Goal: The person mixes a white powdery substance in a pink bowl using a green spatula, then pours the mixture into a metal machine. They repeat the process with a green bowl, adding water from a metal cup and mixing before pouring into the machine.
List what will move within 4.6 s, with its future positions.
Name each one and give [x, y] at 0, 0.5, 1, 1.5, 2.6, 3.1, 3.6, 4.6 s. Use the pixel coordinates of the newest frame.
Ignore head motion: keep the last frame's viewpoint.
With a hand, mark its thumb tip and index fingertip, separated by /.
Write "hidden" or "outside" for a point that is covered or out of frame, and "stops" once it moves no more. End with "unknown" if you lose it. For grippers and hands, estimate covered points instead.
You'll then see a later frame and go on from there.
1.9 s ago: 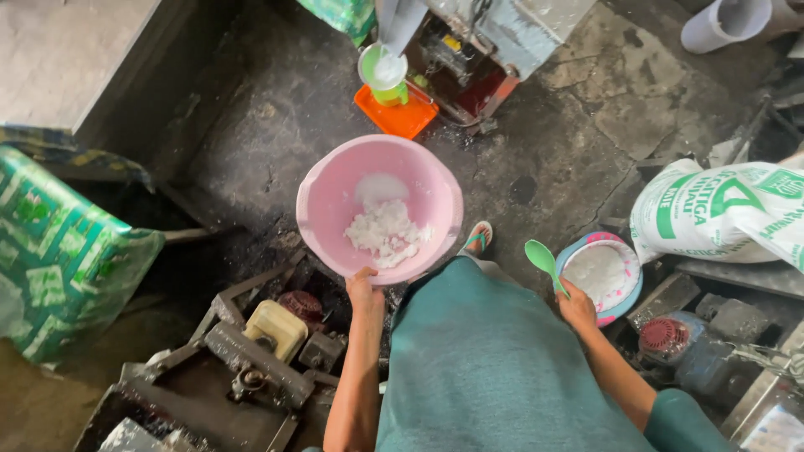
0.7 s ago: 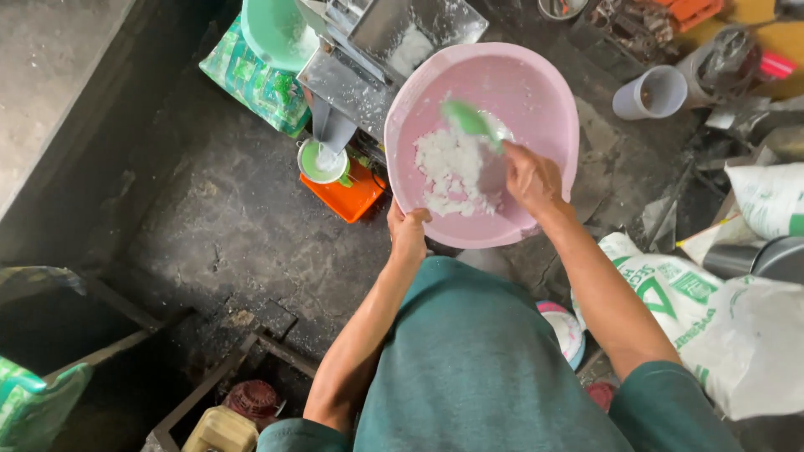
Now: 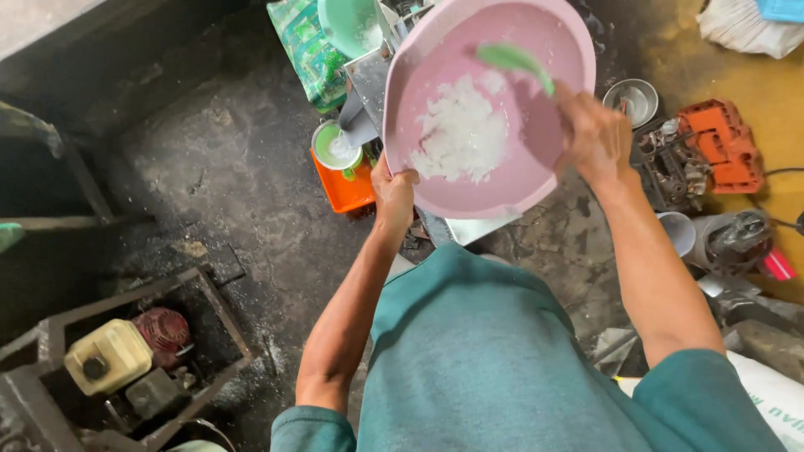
pink plastic bowl: [487, 105] [485, 80] [479, 57] [473, 36] [470, 13] outside [484, 8] [514, 6]
green plastic spoon: [518, 65] [471, 28] [498, 79] [489, 16] [435, 31] [456, 47] [469, 3] [481, 33]
left hand: [416, 183]/[411, 148] [417, 157]/[412, 132] [407, 136]/[398, 96] [397, 91]/[379, 40] [394, 49]/[381, 2] [400, 15]/outside [404, 26]/outside [417, 32]/[437, 10]
right hand: [547, 121]/[542, 123] [524, 54]/[517, 59] [559, 52]/[542, 40] [545, 36]/[537, 32] [482, 38]/[471, 23] [520, 38]/[517, 28] [508, 1]/[509, 1] [517, 74]/[504, 44]

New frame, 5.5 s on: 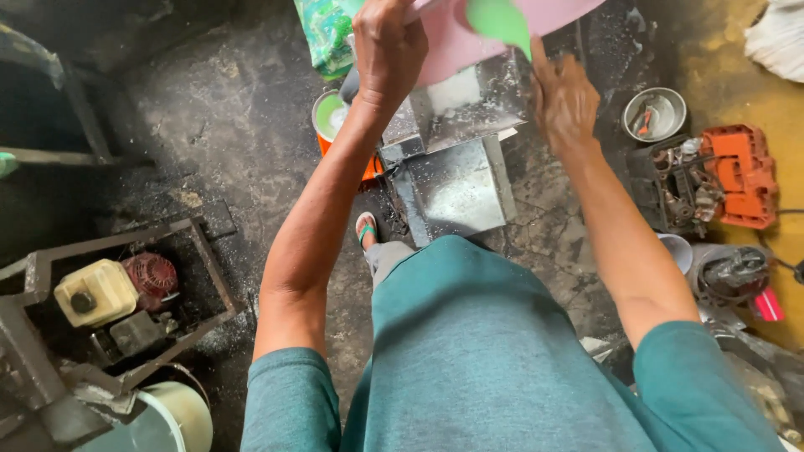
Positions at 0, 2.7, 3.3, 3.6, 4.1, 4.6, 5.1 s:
pink plastic bowl: [484, 19] [474, 37] [478, 26] [480, 29] [459, 19] [371, 31] [264, 182]
green plastic spoon: [502, 23] hidden [485, 76] [493, 70] [507, 60] [496, 93] [481, 82]
left hand: [396, 20]/[415, 9] [382, 17]/[373, 30] [394, 16]/[385, 36] [400, 16]/[392, 28] [396, 19]/[396, 29] [309, 47]/[319, 64] [268, 249]/[248, 252]
right hand: [549, 69]/[543, 45] [584, 27]/[583, 18] [526, 90]/[511, 60] [563, 21]/[561, 19] [539, 79]/[547, 94] [526, 119]/[525, 106] [508, 107]/[515, 114]

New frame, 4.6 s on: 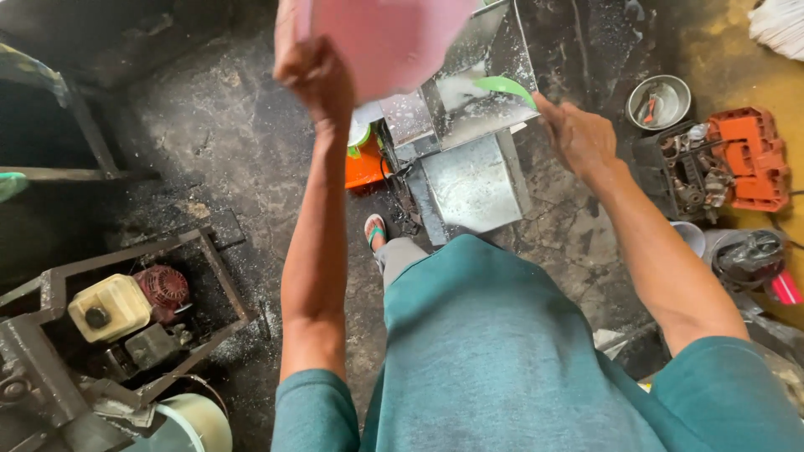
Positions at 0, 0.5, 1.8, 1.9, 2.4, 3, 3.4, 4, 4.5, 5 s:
pink plastic bowl: [383, 31] [274, 190] [240, 266] [228, 286] [173, 282] [144, 239] [103, 217] [20, 128] outside outside
green plastic spoon: [506, 88] [489, 77] [411, 376] [404, 419] [343, 382] [297, 356] [286, 295] [143, 31] [225, 103] [245, 60]
left hand: [322, 52]/[333, 67] [281, 257]/[262, 261] [231, 311]/[230, 316] [224, 322]/[222, 324] [163, 327]/[161, 333] [141, 285]/[140, 294] [106, 260]/[107, 273] [44, 164]/[55, 177] outside outside
right hand: [538, 112]/[537, 99] [518, 101]/[525, 107] [400, 407]/[408, 399] [395, 431]/[403, 425] [332, 408]/[346, 398] [296, 377]/[304, 371] [287, 306]/[297, 304] [163, 51]/[178, 47] [210, 113]/[225, 127] [229, 70]/[244, 79]

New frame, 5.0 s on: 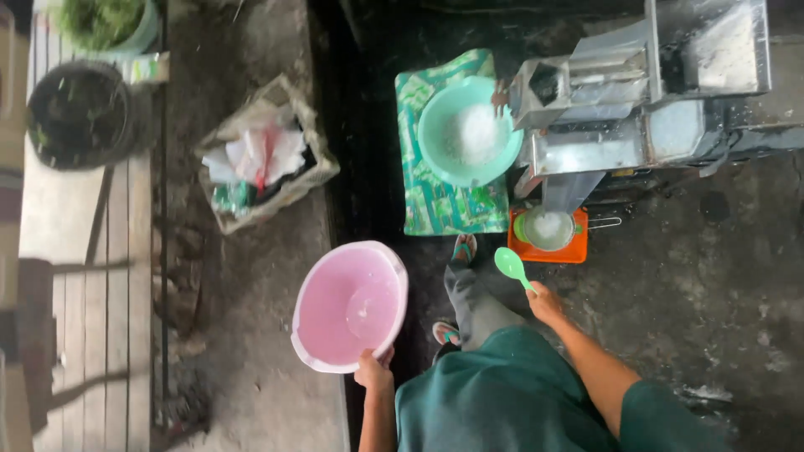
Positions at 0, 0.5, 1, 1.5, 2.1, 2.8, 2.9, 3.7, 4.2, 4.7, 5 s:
pink plastic bowl: [350, 306] [363, 189] [379, 144] [388, 147] [383, 171] [383, 183] [384, 181] [383, 181] [377, 192] [380, 191] [362, 193]
green plastic spoon: [514, 269] [503, 150] [488, 124] [486, 143] [487, 145] [501, 138] [502, 135] [484, 133] [466, 137] [478, 150] [449, 193]
left hand: [371, 344]/[368, 347] [371, 225]/[351, 230] [369, 180]/[352, 174] [375, 181]/[355, 170] [377, 198]/[352, 202] [374, 215]/[356, 215] [375, 212]/[358, 214] [372, 214]/[360, 211] [364, 224]/[352, 224] [366, 225]/[350, 223] [346, 228]/[324, 229]
right hand: [527, 283]/[527, 277] [504, 174]/[507, 168] [488, 155]/[488, 148] [490, 165]/[494, 156] [482, 165]/[492, 162] [497, 148]/[495, 148] [499, 142]/[498, 141] [489, 138]/[497, 135] [467, 158]/[475, 152] [476, 176]/[482, 176] [453, 217]/[458, 217]

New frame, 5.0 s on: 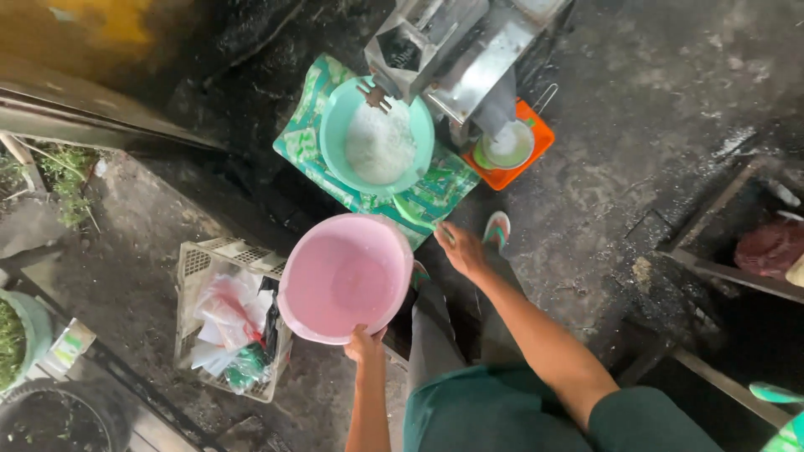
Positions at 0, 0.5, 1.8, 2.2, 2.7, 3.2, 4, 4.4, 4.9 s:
pink plastic bowl: [345, 279] [358, 383] [448, 450] outside outside outside [460, 451] [378, 401] [308, 262]
green plastic spoon: [415, 215] [535, 304] [629, 331] [634, 325] [635, 327] [633, 326] [628, 328] [592, 307] [430, 226]
left hand: [363, 321]/[346, 336] [395, 416]/[385, 420] outside outside outside outside outside [418, 432]/[418, 438] [333, 312]/[316, 326]
right hand: [438, 231]/[440, 225] [554, 319]/[560, 313] [642, 359]/[644, 365] [649, 353]/[650, 359] [650, 353]/[651, 361] [649, 351]/[650, 358] [648, 358]/[646, 358] [608, 331]/[606, 325] [457, 247]/[456, 245]

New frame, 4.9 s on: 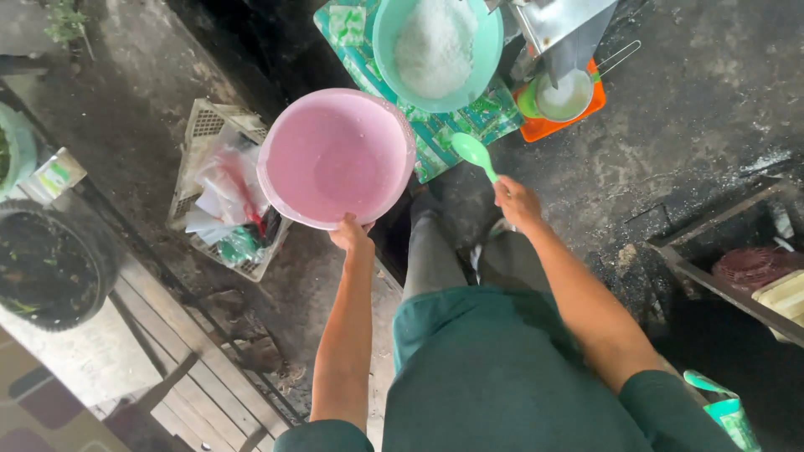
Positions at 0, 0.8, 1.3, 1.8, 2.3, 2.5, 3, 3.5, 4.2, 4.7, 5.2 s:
pink plastic bowl: [337, 158] [345, 110] [340, 111] [344, 114] [350, 100] [352, 102] [317, 89] [326, 42] [414, 24] [439, 36] [439, 36]
green plastic spoon: [476, 157] [451, 64] [462, 40] [458, 68] [462, 77] [463, 79] [463, 90] [468, 98] [483, 154] [508, 198] [567, 218]
mint green plastic bowl: [437, 44] [437, 44] [437, 44] [437, 44] [437, 44] [437, 44] [434, 51] [434, 54] [458, 88] [487, 133] [551, 153]
left hand: [352, 214]/[330, 224] [366, 181]/[354, 185] [366, 180]/[354, 188] [368, 179]/[358, 191] [368, 168]/[357, 183] [368, 170]/[356, 187] [335, 163]/[320, 175] [329, 119]/[314, 120] [389, 88]/[382, 82] [393, 106]/[371, 106] [448, 239]/[446, 243]
right hand: [498, 186]/[494, 183] [472, 82]/[472, 78] [464, 56]/[467, 36] [470, 92]/[467, 75] [472, 99]/[472, 92] [473, 99]/[474, 93] [472, 81]/[481, 84] [471, 93]/[485, 96] [480, 142]/[489, 140] [509, 189]/[517, 186] [580, 208]/[572, 198]

